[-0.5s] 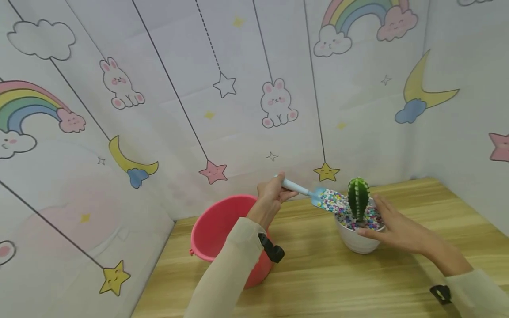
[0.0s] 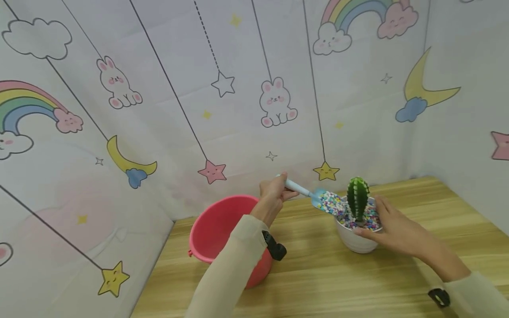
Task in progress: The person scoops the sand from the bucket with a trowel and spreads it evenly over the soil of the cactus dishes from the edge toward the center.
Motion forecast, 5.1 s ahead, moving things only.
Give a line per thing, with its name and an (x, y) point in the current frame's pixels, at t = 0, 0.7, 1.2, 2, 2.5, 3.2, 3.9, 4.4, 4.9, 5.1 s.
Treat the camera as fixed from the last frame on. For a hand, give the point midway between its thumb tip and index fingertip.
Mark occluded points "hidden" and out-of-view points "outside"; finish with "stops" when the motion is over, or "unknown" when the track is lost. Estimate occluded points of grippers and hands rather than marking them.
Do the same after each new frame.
right hand: (359, 212) (360, 213) (358, 215) (357, 213) (357, 210) (353, 213) (349, 216) (351, 213) stops

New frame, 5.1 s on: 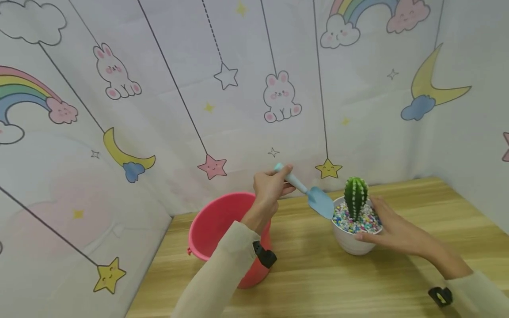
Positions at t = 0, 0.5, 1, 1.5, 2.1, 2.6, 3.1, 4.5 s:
light blue trowel: (309, 193) (310, 188) (288, 182) (255, 181) (233, 192) (233, 203) (226, 216) (231, 227)
left hand: (285, 167) (288, 164) (261, 155) (230, 152) (213, 163) (219, 174) (223, 187) (218, 209)

